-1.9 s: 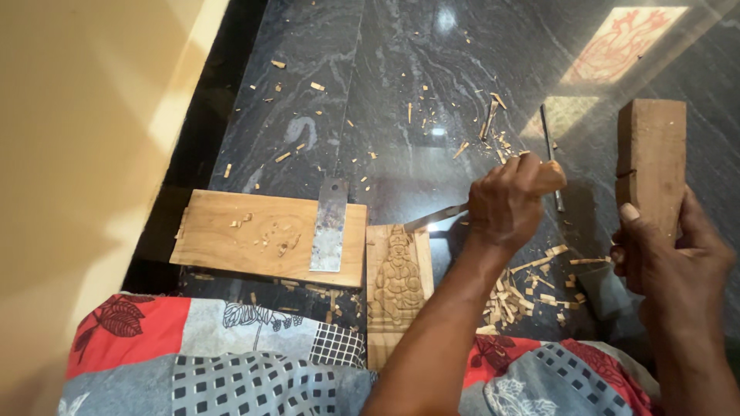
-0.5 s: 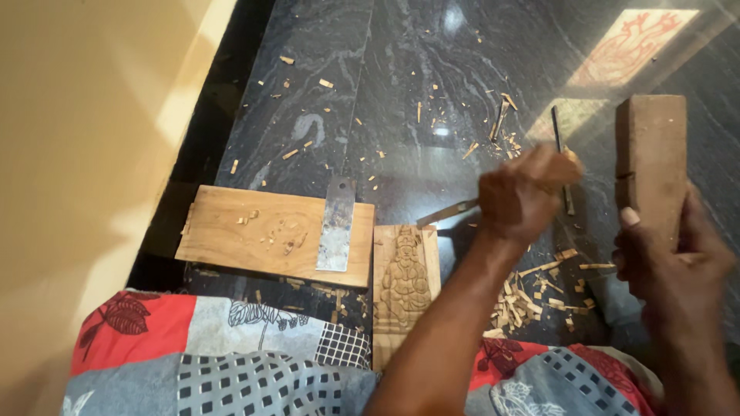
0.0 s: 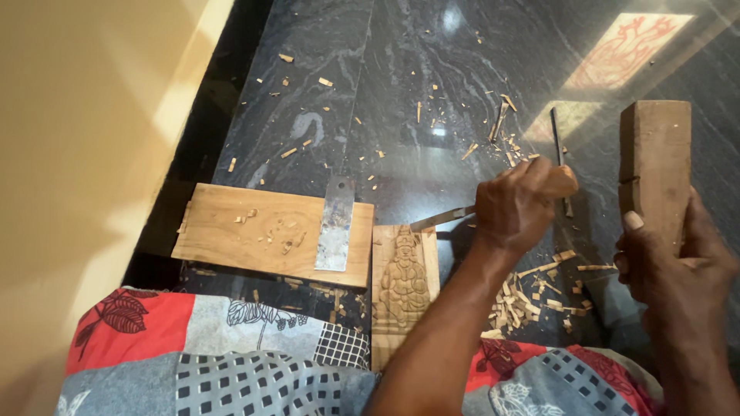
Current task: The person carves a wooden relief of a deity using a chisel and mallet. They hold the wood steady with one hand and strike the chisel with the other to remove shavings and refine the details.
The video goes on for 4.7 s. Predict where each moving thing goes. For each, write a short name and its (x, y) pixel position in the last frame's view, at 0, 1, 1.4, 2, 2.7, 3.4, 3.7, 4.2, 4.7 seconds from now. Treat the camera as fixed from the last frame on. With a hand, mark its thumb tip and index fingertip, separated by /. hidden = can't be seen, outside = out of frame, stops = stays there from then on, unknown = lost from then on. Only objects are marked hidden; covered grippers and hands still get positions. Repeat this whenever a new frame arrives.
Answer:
wooden-handled flat chisel: (495, 205) (481, 186) (473, 174) (351, 161) (364, 201) (372, 191) (375, 190) (401, 197) (368, 181)
wooden block mallet: (657, 179) (633, 139) (603, 137) (614, 210) (606, 234) (603, 228) (600, 229) (563, 119) (622, 177)
left hand: (547, 178)/(545, 178) (523, 159)/(521, 149) (508, 136)/(507, 128) (359, 124)/(331, 99) (385, 181)/(371, 169) (394, 168)/(378, 157) (400, 170)/(385, 158) (437, 182)/(422, 180) (378, 167)/(363, 149)
right hand: (631, 218)/(659, 177) (604, 193)/(625, 146) (587, 190)/(625, 137) (605, 267)/(650, 219) (591, 283)/(635, 232) (590, 282)/(635, 233) (586, 280)/(631, 231) (547, 235)/(638, 135) (590, 248)/(676, 187)

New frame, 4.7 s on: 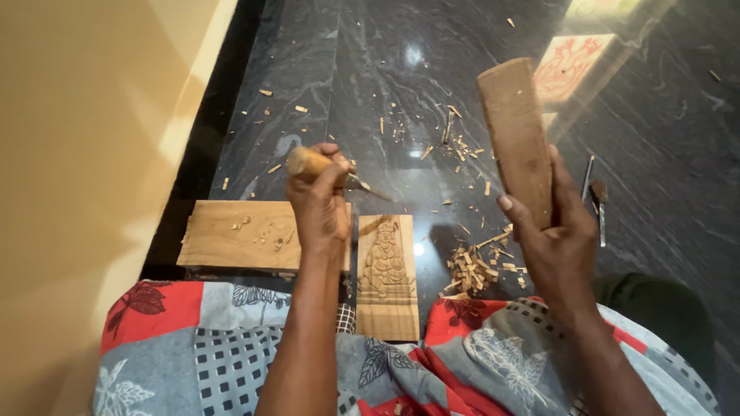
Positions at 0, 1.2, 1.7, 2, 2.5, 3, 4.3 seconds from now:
wooden-handled flat chisel: (336, 176) (360, 182) (387, 188) (381, 188) (385, 168) (378, 179) (384, 177)
wooden block mallet: (518, 146) (532, 143) (463, 105) (420, 155) (532, 185) (535, 179) (529, 180)
left hand: (343, 163)/(329, 151) (380, 177)/(373, 160) (410, 186)/(404, 174) (403, 189)/(394, 179) (409, 151)/(394, 143) (396, 162)/(391, 151) (407, 164)/(399, 156)
right hand: (505, 201)/(555, 148) (516, 201)/(569, 147) (463, 183)/(490, 112) (448, 210)/(460, 147) (525, 220)/(546, 187) (528, 215)/(547, 181) (521, 217)/(554, 177)

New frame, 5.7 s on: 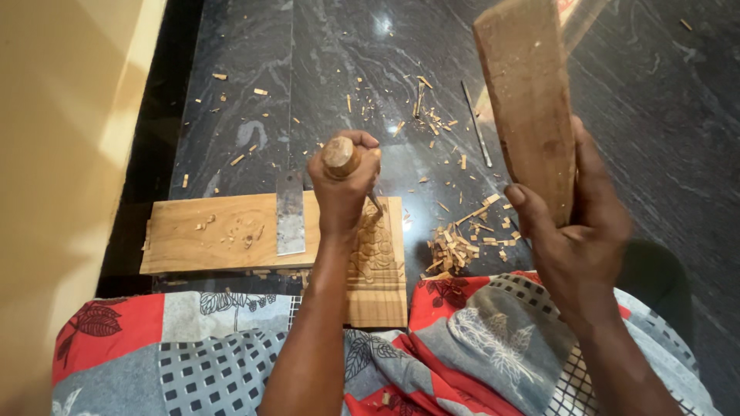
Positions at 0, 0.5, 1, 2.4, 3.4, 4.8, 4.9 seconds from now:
wooden-handled flat chisel: (353, 172) (363, 170) (321, 179) (438, 193) (436, 192) (434, 197) (431, 197)
wooden block mallet: (530, 113) (561, 93) (490, 124) (548, 163) (543, 170) (518, 194) (533, 177)
left hand: (377, 153)/(373, 148) (389, 154)/(385, 150) (294, 142)/(293, 151) (488, 178)/(484, 172) (489, 182)/(477, 170) (476, 171)/(474, 177) (484, 171)/(471, 179)
right hand: (514, 184)/(578, 117) (516, 175)/(623, 78) (487, 190)/(530, 122) (546, 207)/(569, 167) (533, 204)/(543, 184) (517, 211)/(531, 191) (523, 216)/(538, 191)

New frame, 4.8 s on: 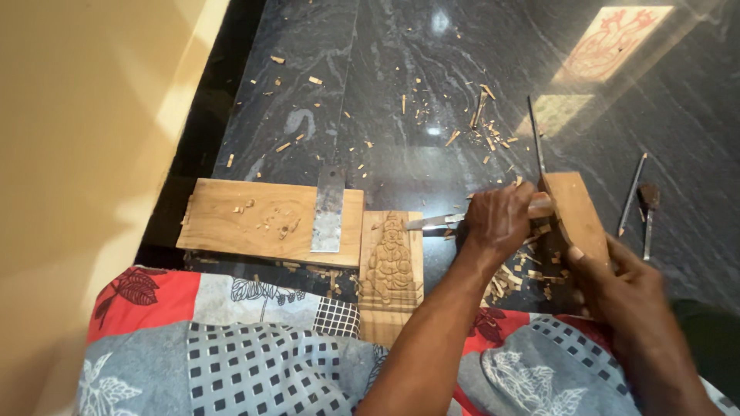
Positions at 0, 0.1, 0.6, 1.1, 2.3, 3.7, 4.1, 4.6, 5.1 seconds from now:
wooden-handled flat chisel: (480, 215) (477, 214) (495, 202) (475, 200) (475, 198) (469, 204) (480, 187) (469, 202) (469, 197)
wooden block mallet: (577, 225) (597, 210) (623, 205) (640, 191) (645, 175) (570, 212) (598, 197) (628, 189) (599, 187)
left hand: (531, 194)/(528, 199) (540, 195)/(524, 202) (559, 181)/(551, 180) (524, 179)/(520, 182) (521, 177)/(521, 172) (510, 189)/(515, 185) (536, 182)/(537, 172) (523, 184)/(521, 188) (514, 185)/(517, 179)
right hand: (576, 244)/(591, 224) (582, 251)/(599, 226) (618, 229)/(626, 210) (619, 224)/(639, 199) (619, 211)/(640, 188) (574, 237)/(589, 210) (588, 226)/(598, 205) (609, 223)/(632, 197) (581, 233)/(615, 198)

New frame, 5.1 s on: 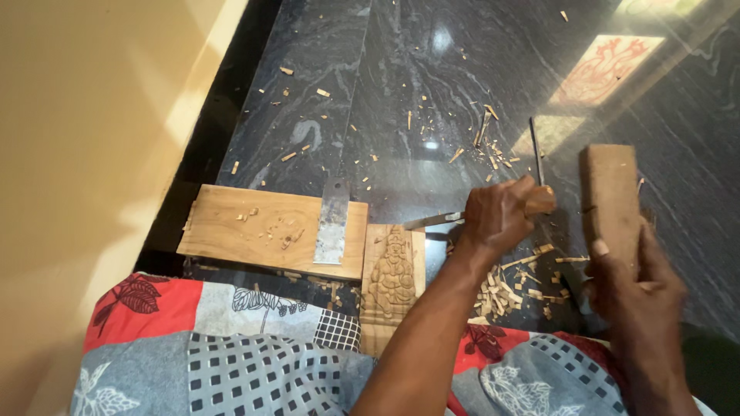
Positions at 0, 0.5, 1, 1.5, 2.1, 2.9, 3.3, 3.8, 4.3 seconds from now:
wooden-handled flat chisel: (480, 213) (479, 211) (477, 211) (520, 236) (493, 227) (486, 231) (479, 233) (373, 145) (307, 212)
wooden block mallet: (612, 210) (605, 212) (601, 212) (651, 207) (661, 221) (612, 233) (582, 237) (538, 252) (528, 246)
left hand: (524, 203)/(528, 197) (524, 203)/(526, 191) (522, 193)/(522, 190) (588, 240)/(574, 233) (544, 215)/(547, 218) (537, 222)/(536, 220) (527, 238)/(526, 232) (400, 103)/(379, 91) (284, 179)/(291, 187)
right hand: (593, 255)/(626, 221) (591, 250)/(610, 220) (584, 254)/(604, 223) (636, 235)/(639, 226) (653, 246)/(656, 229) (592, 264)/(606, 243) (584, 272)/(603, 249) (531, 285)/(563, 250) (524, 289)/(545, 252)

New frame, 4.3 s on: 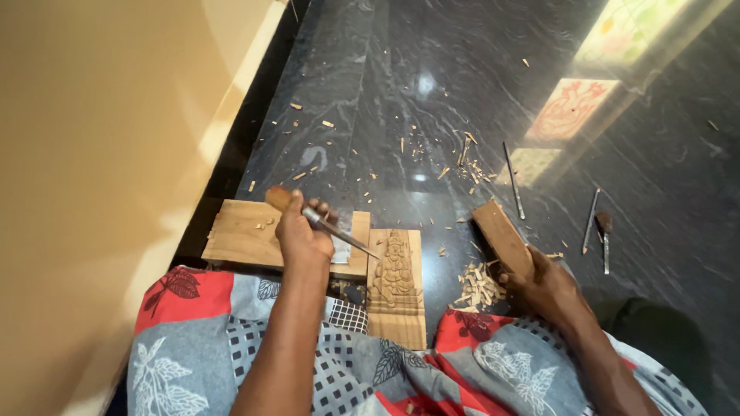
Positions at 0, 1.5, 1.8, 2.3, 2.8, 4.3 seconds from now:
wooden-handled flat chisel: (317, 220) (331, 222) (336, 217) (340, 213) (332, 209) (318, 221)
left hand: (298, 191)/(303, 199) (363, 225)/(366, 231) (369, 218)/(376, 226) (375, 218)/(382, 229) (367, 210)/(376, 216) (358, 213)/(360, 213)

